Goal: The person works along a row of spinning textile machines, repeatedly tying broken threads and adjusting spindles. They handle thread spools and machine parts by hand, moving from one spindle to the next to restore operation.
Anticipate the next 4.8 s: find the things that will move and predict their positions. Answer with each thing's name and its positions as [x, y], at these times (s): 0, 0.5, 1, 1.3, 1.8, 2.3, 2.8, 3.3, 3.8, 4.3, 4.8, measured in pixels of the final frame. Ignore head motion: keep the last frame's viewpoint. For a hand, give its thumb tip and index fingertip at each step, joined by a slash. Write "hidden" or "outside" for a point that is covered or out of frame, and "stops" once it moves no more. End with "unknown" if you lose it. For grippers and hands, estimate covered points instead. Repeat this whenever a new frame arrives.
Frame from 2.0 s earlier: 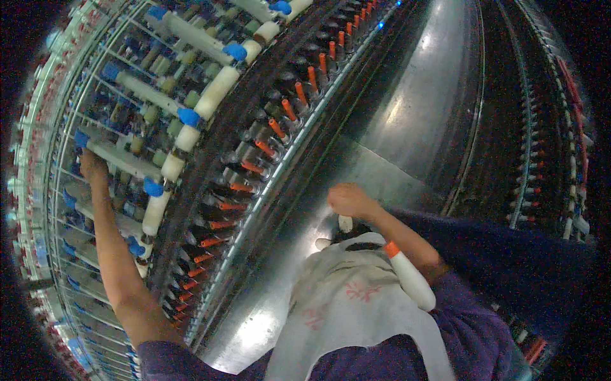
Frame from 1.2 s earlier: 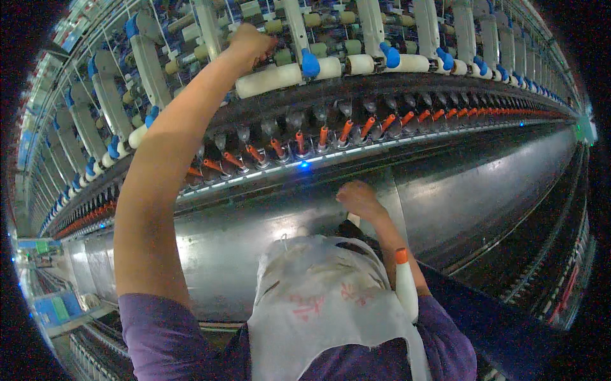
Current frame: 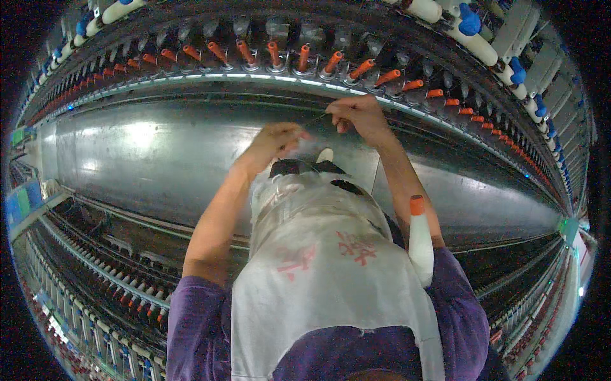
white yarn bobbin with orange tip: [420, 241] [425, 249] [429, 250] [435, 243] [438, 234] [439, 233] [408, 249] [387, 252] [373, 255] [356, 259] [352, 253]
thin white thread: [316, 119] hidden hidden hidden hidden hidden hidden [368, 100] [284, 39] [307, 110] hidden
left hand: [300, 135]/[306, 138] [291, 102]/[293, 99] [296, 89]/[300, 86] [291, 80]/[287, 79] [289, 60]/[289, 64] [295, 66]/[294, 63] [311, 96]/[296, 71] [318, 164]/[316, 151] [237, 38]/[259, 31] [310, 31]/[324, 40] [314, 125]/[333, 115]
right hand: [333, 108]/[328, 111] [382, 118]/[378, 118] [379, 120]/[377, 120] [370, 107]/[368, 107] [364, 97]/[361, 94] [355, 116]/[351, 112] [319, 100]/[314, 92] [348, 49]/[338, 39] [317, 48]/[316, 45] [308, 14]/[306, 16] outside

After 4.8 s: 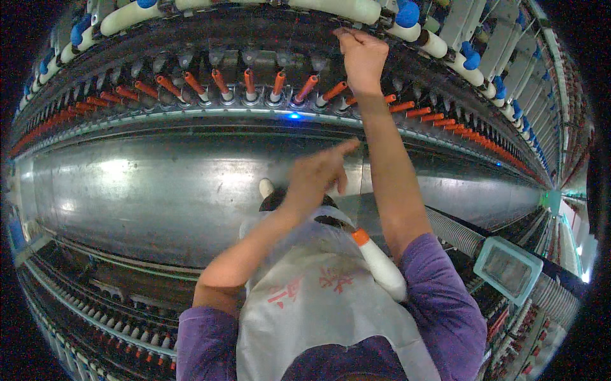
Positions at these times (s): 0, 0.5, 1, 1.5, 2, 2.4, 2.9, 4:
white yarn bobbin with orange tip: [380, 265] [386, 267] [440, 281] [462, 291] [470, 275] [475, 259] [480, 230] [489, 231]
left hand: [343, 157]/[353, 145] [370, 236]/[389, 239] [435, 257]/[438, 256] [418, 175]/[419, 171] [438, 167]/[437, 167] [437, 157]/[435, 156] [523, 112]/[523, 106] [506, 84]/[501, 80]
right hand: [340, 33]/[338, 31] [326, 42]/[334, 38] [347, 210]/[346, 190] [435, 222]/[439, 215] [467, 192]/[465, 189] [465, 187]/[462, 186] [459, 184]/[458, 182] [467, 185]/[463, 184]

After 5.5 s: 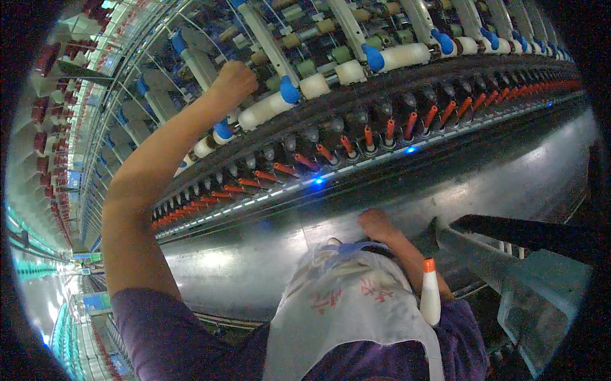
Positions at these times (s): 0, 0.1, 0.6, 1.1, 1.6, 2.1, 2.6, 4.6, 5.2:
white yarn bobbin with orange tip: [431, 292] [431, 290] [433, 276] [423, 287] [431, 303] [436, 289] [414, 300] [519, 232] [490, 258]
left hand: [241, 89]/[242, 87] [238, 89]/[238, 89] [278, 240]/[281, 235] [208, 63]/[208, 53] [230, 27]/[226, 23] [240, 84]/[244, 84] [242, 90]/[246, 87] [343, 39]/[341, 41] outside
right hand: [363, 227]/[365, 226] [362, 226]/[364, 225] [356, 225]/[357, 225] [351, 228]/[351, 226] [373, 234]/[375, 234] [368, 226]/[370, 225] [367, 234]/[369, 231] [455, 196]/[455, 195] [454, 191]/[450, 188]

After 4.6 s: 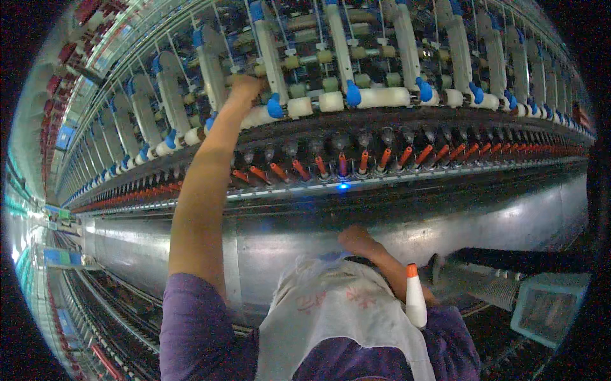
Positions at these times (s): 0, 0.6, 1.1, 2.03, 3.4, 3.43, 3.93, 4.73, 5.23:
white yarn bobbin with orange tip: [415, 296] [379, 311] [376, 303] [378, 314] [484, 323] [488, 322] [520, 309] [550, 262] [554, 246]
left hand: [257, 85]/[257, 86] [295, 7]/[291, 0] [304, 18]/[299, 4] [296, 51]/[301, 56] [502, 42]/[492, 27] [520, 53]/[512, 39] [533, 55]/[531, 51] [535, 82]/[535, 81] [531, 87]/[531, 86]
right hand: [345, 242]/[346, 241] [350, 237]/[348, 233] [356, 239]/[357, 235] [360, 251]/[360, 250] [474, 247]/[473, 247] [479, 245]/[478, 245] [507, 240]/[506, 241] [525, 215]/[523, 216] [525, 211]/[523, 212]

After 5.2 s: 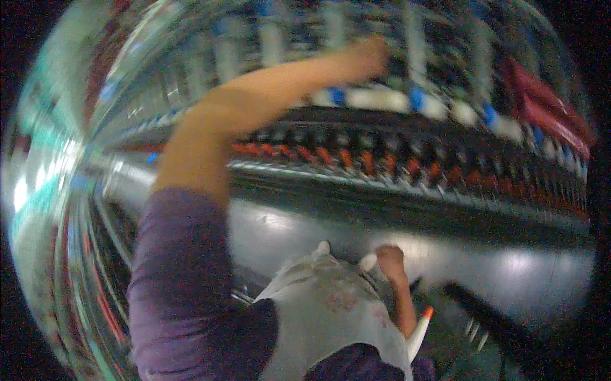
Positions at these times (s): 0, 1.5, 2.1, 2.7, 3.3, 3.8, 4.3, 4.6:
white yarn bobbin with orange tip: [418, 334] [376, 353] [443, 335] [448, 344] [452, 340] [453, 325] [439, 312] [432, 307]
left hand: [372, 66]/[373, 66] [298, 230]/[300, 232] [350, 203]/[351, 202] [367, 190]/[369, 187] [363, 183]/[360, 182] [369, 181]/[370, 183] [374, 197]/[366, 174] [379, 201]/[369, 178]
right hand: [378, 253]/[379, 254] [361, 234]/[359, 236] [428, 219]/[425, 221] [433, 219]/[431, 220] [432, 202]/[431, 203] [428, 217]/[426, 217] [381, 205]/[377, 197] [378, 209]/[373, 201]

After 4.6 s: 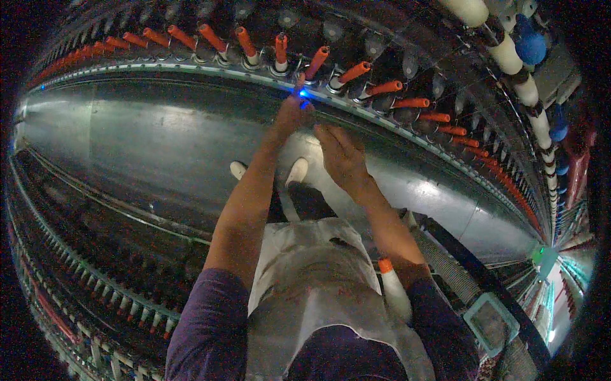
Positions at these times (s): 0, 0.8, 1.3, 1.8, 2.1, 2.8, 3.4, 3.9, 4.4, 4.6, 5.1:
white yarn bobbin with orange tip: [395, 291] [379, 289] [379, 317] [373, 309] [377, 292] [266, 353] [121, 264] [136, 175] [115, 223] [99, 228] [121, 236]
left hand: [311, 110]/[301, 78] [346, 172]/[360, 163] [319, 47]/[338, 42] [330, 54]/[345, 43] [348, 224]/[372, 216] [258, 323]/[273, 337] [73, 140]/[78, 128] [81, 112]/[84, 111] [92, 76]/[93, 72] [94, 78]/[98, 71] [99, 72]/[100, 67]
right hand: [321, 136]/[317, 125] [328, 83]/[320, 71] [313, 66]/[306, 62] [339, 2]/[336, 1] outside [239, 177]/[223, 160] [88, 171]/[82, 166] [111, 82]/[117, 83] [132, 87]/[133, 87] [125, 91]/[126, 93] [144, 95]/[145, 93]

